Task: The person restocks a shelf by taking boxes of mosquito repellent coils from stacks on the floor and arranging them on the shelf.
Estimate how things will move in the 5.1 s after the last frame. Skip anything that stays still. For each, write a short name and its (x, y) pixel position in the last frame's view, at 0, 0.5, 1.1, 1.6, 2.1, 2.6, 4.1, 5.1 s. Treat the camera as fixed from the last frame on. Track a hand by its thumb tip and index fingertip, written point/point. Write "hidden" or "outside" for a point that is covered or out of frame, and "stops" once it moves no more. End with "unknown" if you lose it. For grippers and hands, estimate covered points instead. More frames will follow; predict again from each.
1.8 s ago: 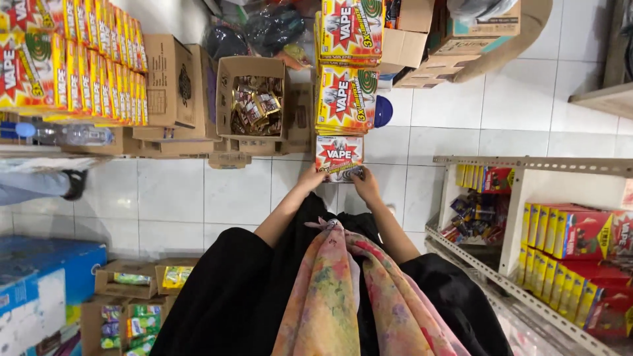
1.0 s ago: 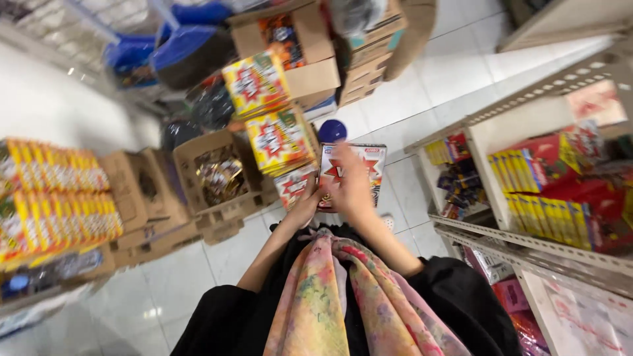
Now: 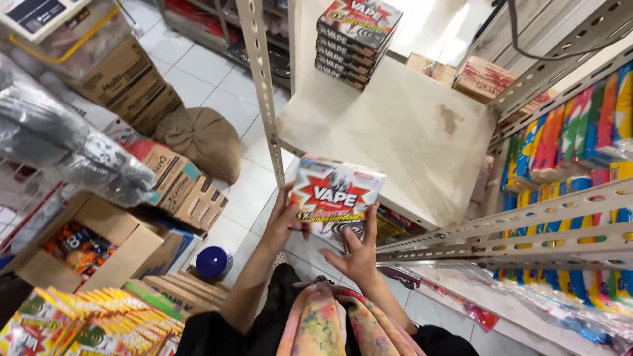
white VAPE mosquito coil box: (334, 198) (365, 49) (351, 6) outside (355, 19) hidden hidden hidden
white VAPE mosquito coil box: outside outside outside outside outside outside outside (254, 256)
left hand: (297, 204)/(301, 183) (333, 82)/(323, 45) (317, 88)/(310, 54) (315, 90)/(314, 62) (293, 155)/(303, 139) (219, 283)/(218, 266) outside (225, 280)/(229, 255)
right hand: (326, 246)/(350, 224) (352, 91)/(365, 62) (345, 39)/(359, 15) (358, 31)/(366, 14) (348, 35)/(357, 20) (301, 131)/(318, 114) outside (297, 254)/(302, 217)

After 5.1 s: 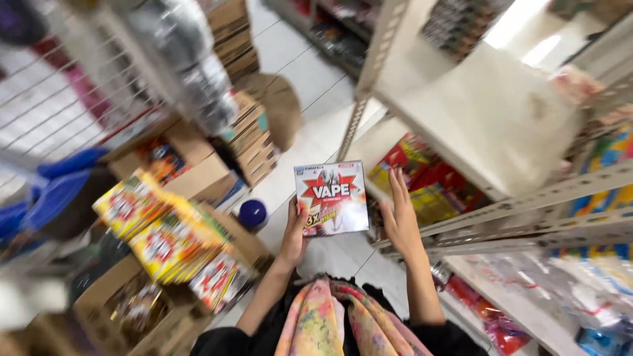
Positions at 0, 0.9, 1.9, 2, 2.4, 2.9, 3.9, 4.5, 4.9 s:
white VAPE mosquito coil box: (331, 198) outside outside stops
white VAPE mosquito coil box: (220, 280) (220, 280) (220, 280) (220, 280) (220, 280) (220, 280) (220, 280) (224, 267) (229, 267)
left hand: (304, 210)/(307, 192) (491, 15)/outside (465, 24)/outside (446, 48)/outside (314, 152)/(314, 131) (263, 277)/(255, 262) (211, 329)/(208, 316) (229, 272)/(222, 268) (232, 273)/(211, 276)
right hand: (376, 202)/(388, 171) (514, 30)/outside outside outside (334, 98)/(331, 68) (272, 240)/(261, 224) (231, 299)/(233, 281) (243, 275)/(253, 259) (250, 269)/(253, 263)

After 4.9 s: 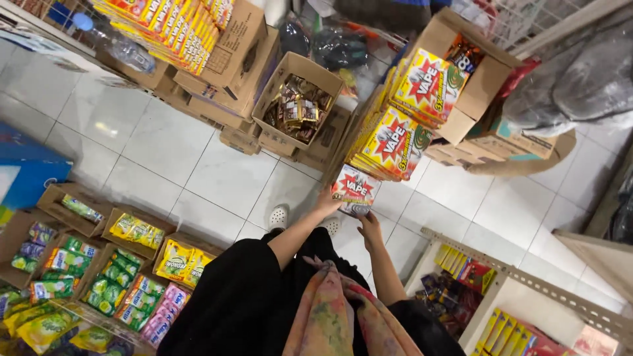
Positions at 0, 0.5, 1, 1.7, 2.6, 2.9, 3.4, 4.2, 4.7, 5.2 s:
white VAPE mosquito coil box: (355, 189) (334, 204) (260, 175) (349, 219) outside outside outside outside outside outside
left hand: (349, 193)/(336, 171) (319, 214)/(312, 195) (236, 190)/(242, 169) (315, 216)/(327, 199) outside outside outside outside outside (491, 291)/(516, 272)
right hand: (358, 207)/(361, 203) (350, 224)/(350, 213) (269, 210)/(290, 187) (307, 246)/(329, 224) outside outside outside outside outside outside

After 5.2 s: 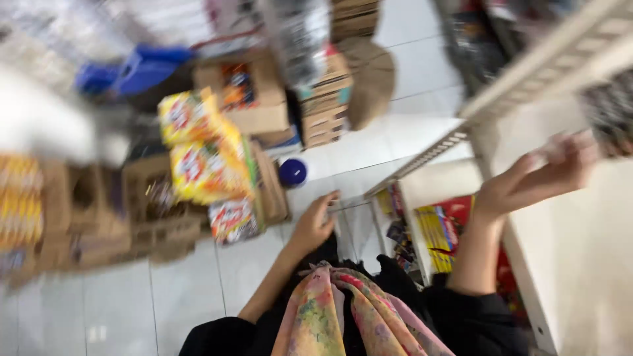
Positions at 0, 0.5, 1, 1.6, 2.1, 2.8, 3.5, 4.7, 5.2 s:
white VAPE mosquito coil box: (233, 220) (233, 220) (233, 220) (236, 226) (298, 231) (464, 304) outside outside hidden
left hand: (335, 217)/(336, 192) (235, 276)/(230, 264) (245, 238)/(231, 217) (240, 237)/(241, 227) (283, 239)/(291, 221) (408, 272)/(419, 254) (594, 186)/(616, 163) outside (552, 192)/(592, 158)
right hand: (530, 153)/(577, 149) (281, 244)/(275, 231) (261, 235)/(277, 217) (268, 244)/(268, 243) (291, 252)/(303, 227) (470, 333)/(514, 319) (608, 253)/outside outside (616, 186)/outside

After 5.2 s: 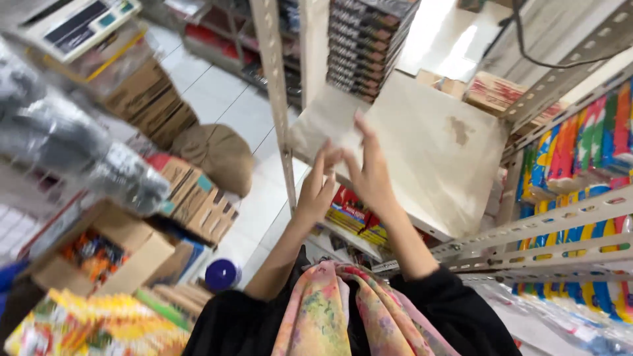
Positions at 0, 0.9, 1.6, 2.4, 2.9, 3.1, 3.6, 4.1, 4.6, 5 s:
white VAPE mosquito coil box: outside outside outside outside outside (270, 354) (350, 329) (397, 157) outside outside
left hand: (333, 176)/(329, 141) outside outside outside outside outside/(251, 346) (317, 331)/(313, 301) (357, 178)/(349, 143) (358, 49)/(339, 12) (381, 34)/(357, 0)
right hand: (347, 151)/(361, 118) outside outside outside outside/(223, 337) outside/(282, 341) (373, 355)/(389, 315) (384, 199)/(415, 164) (377, 39)/(424, 3) (378, 7)/outside

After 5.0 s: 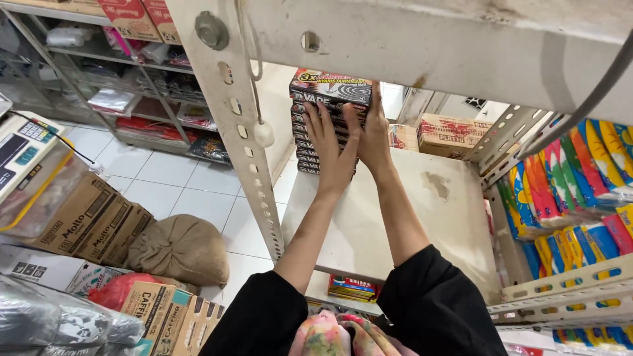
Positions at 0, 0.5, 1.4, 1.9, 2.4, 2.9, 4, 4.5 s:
left hand: (355, 131)/(319, 103) (338, 210)/(317, 169) outside outside outside outside outside outside
right hand: (345, 107)/(377, 76) (345, 183)/(363, 149) outside outside outside outside outside outside

